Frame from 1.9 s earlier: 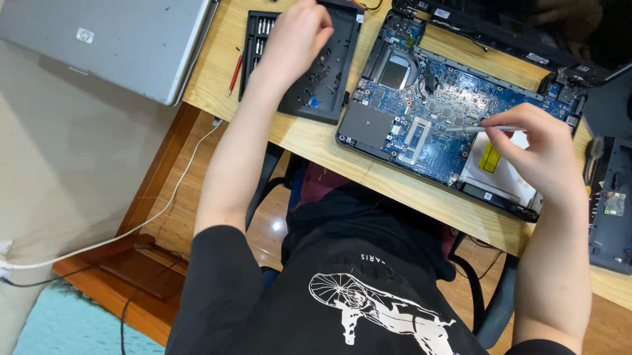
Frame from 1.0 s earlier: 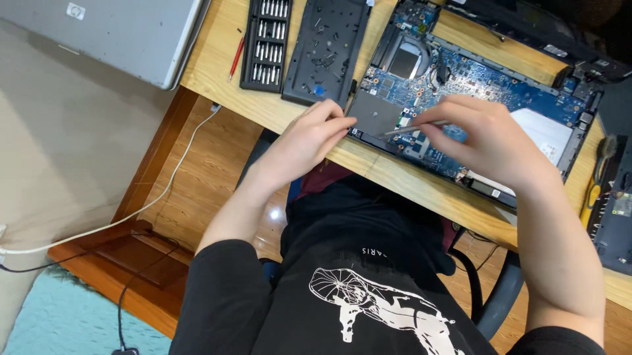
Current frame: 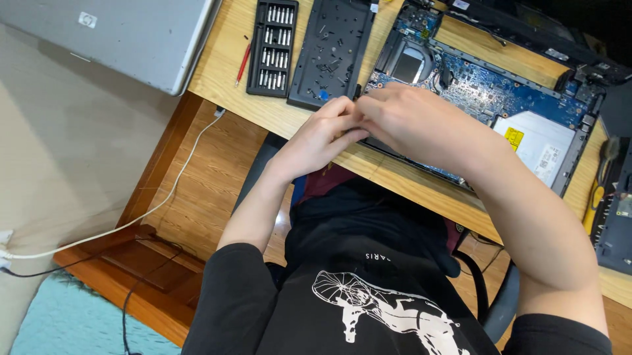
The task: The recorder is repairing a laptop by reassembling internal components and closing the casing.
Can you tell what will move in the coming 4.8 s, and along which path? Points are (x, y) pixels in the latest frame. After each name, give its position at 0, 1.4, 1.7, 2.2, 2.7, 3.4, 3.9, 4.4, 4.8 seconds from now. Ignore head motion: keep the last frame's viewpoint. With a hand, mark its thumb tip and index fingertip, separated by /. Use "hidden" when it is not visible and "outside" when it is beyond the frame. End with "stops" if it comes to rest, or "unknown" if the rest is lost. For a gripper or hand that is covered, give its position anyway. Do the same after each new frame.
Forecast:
silver precision screwdriver: hidden hidden (390, 116) (436, 126) (441, 137) (435, 139) (436, 141) (444, 152) (426, 199)
left hand: (364, 137)/(369, 123) (357, 125)/(354, 116) (353, 139)/(353, 133) (349, 137)/(356, 133) (351, 134)/(351, 134) (349, 134)/(355, 131) (351, 133)/(358, 126) (352, 136)/(350, 126) (417, 193)/(419, 184)
right hand: (361, 133)/(365, 120) (365, 136)/(370, 121) (392, 122)/(393, 112) (436, 136)/(436, 124) (442, 148)/(440, 135) (433, 147)/(435, 136) (436, 149)/(436, 137) (445, 159)/(446, 148) (432, 204)/(436, 190)

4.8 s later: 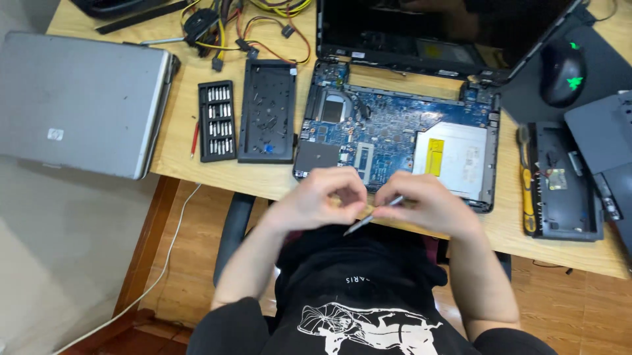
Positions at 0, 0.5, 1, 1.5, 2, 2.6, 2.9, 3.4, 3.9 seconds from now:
silver precision screwdriver: (373, 216) (387, 233) (386, 238) (390, 226) (391, 224) (421, 192) (419, 192) stops
metal card reader module with small blue circuit board: (319, 158) (319, 158) (319, 158) (319, 158) (319, 158) (332, 163) (338, 162) (342, 162) (337, 152)
left hand: (360, 213)/(360, 205) (384, 225)/(390, 219) (373, 229)/(377, 223) (264, 79)/(259, 76) (265, 73)/(263, 67) (346, 186)/(345, 144) (353, 182)/(354, 146) (351, 178)/(349, 147) (352, 167)/(348, 137)
right hand: (379, 219)/(379, 205) (394, 231)/(394, 222) (390, 241)/(394, 233) (395, 215)/(399, 217) (397, 215)/(400, 215) (431, 180)/(423, 184) (427, 179)/(421, 185) stops

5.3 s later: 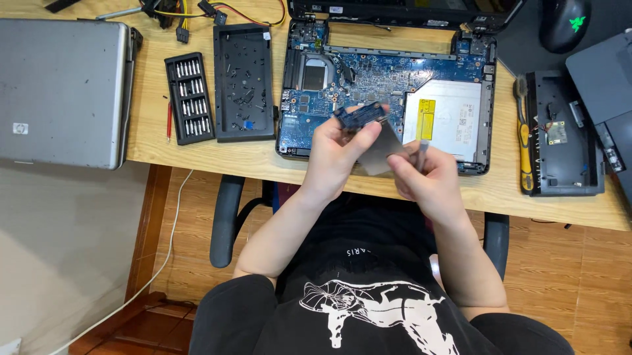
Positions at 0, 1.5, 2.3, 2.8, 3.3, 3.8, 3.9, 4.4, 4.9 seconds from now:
silver precision screwdriver: (422, 156) (440, 149) (433, 145) (431, 144) (431, 146) (426, 141) stops
metal card reader module with small blue circuit board: (373, 141) (378, 144) (372, 137) (371, 136) (372, 135) (365, 130) stops
left hand: (374, 125)/(381, 112) (382, 139)/(396, 114) (385, 139)/(388, 108) (386, 133)/(381, 116) (387, 133)/(385, 112) (380, 130)/(378, 111) stops
right hand: (396, 161)/(396, 162) (446, 154)/(451, 146) (447, 148)/(450, 138) (447, 152)/(447, 142) (451, 153)/(442, 142) (434, 149)/(439, 131) (440, 149)/(440, 134) (441, 150)/(436, 136) (437, 149)/(432, 134)

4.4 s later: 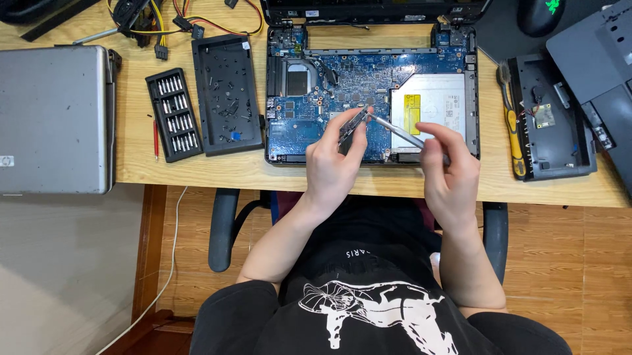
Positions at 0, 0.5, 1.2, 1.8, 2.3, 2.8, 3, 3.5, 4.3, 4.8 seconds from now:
silver precision screwdriver: (410, 138) (408, 138) (413, 134) (400, 115) (402, 113) (409, 144) (401, 146) (394, 146) (397, 149) (399, 147)
metal card reader module with small blue circuit board: (351, 131) (348, 128) (357, 137) (375, 144) (386, 138) (351, 129) stops
left hand: (363, 128)/(360, 108) (361, 125)/(358, 108) (363, 124)/(363, 124) (386, 142)/(383, 122) (385, 145)/(383, 121) (359, 121)/(363, 118) (359, 123)/(357, 116) (357, 127)/(347, 123) (361, 131)/(350, 124) (360, 132)/(350, 127)
right hand: (426, 142)/(421, 128) (423, 141)/(417, 127) (424, 144)/(421, 129) (393, 130)/(397, 122) (394, 133)/(401, 125) (416, 149)/(418, 137) (407, 154)/(409, 142) (403, 156)/(404, 142) (408, 156)/(404, 143) (401, 155)/(415, 135)

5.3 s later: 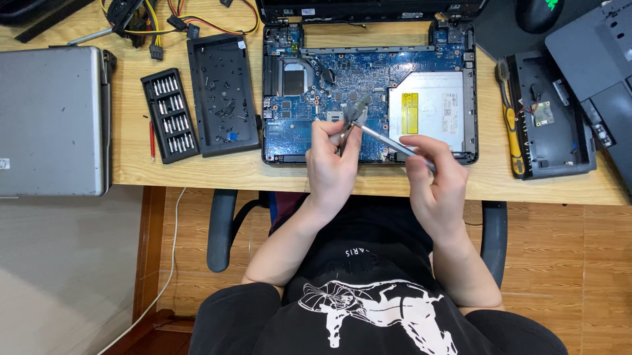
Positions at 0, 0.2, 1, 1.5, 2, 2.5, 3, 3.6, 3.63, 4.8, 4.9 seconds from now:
silver precision screwdriver: (396, 146) (397, 143) (396, 146) (396, 150) (398, 144) (432, 131) (424, 137) (430, 129) (429, 129) (437, 145) (436, 145)
left hand: (356, 130)/(343, 129) (356, 128)/(342, 128) (357, 130)/(343, 132) (355, 134)/(342, 136) (358, 131)/(345, 132) (357, 116)/(337, 86) (371, 124)/(373, 111) (214, 68)/(206, 67) (213, 67)/(206, 66) (365, 133)/(339, 99) (363, 131)/(342, 100)
right hand: (409, 155)/(408, 140) (404, 154)/(412, 135) (408, 156)/(414, 125) (396, 160)/(402, 141) (403, 154)/(407, 141) (438, 141)/(444, 129) (428, 146)/(433, 134) (436, 136)/(439, 124) (434, 136)/(437, 125) (442, 139)/(439, 137) (440, 139)/(438, 137)

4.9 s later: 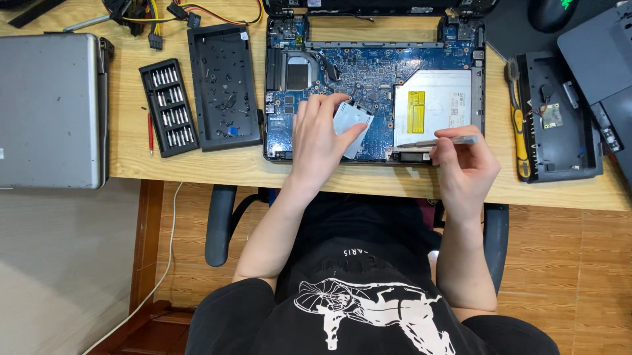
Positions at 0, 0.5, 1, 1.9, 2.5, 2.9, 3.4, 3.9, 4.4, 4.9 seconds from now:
silver precision screwdriver: (436, 143) (436, 141) (413, 145) (414, 143) (416, 141) (417, 140) (417, 140) (451, 135) (434, 144) (423, 148)
metal card reader module with small blue circuit board: (353, 126) (345, 119) (351, 129) (368, 142) (368, 141) (369, 141) (381, 140) (362, 117) (367, 113) (367, 113)
left hand: (363, 128)/(343, 96) (342, 110)/(342, 85) (351, 115)/(353, 109) (377, 140)/(375, 119) (379, 138)/(379, 117) (378, 138)/(376, 118) (381, 147)/(379, 121) (367, 94)/(336, 50) (396, 153)/(400, 134) (295, 102)/(290, 99)
right hand: (441, 137)/(438, 135) (444, 138)/(442, 132) (420, 151)/(426, 138) (384, 133)/(389, 124) (388, 128)/(395, 124) (386, 131)/(394, 124) (388, 133)/(393, 127) (428, 125)/(436, 124) (407, 140)/(411, 136) (396, 150)/(383, 146)

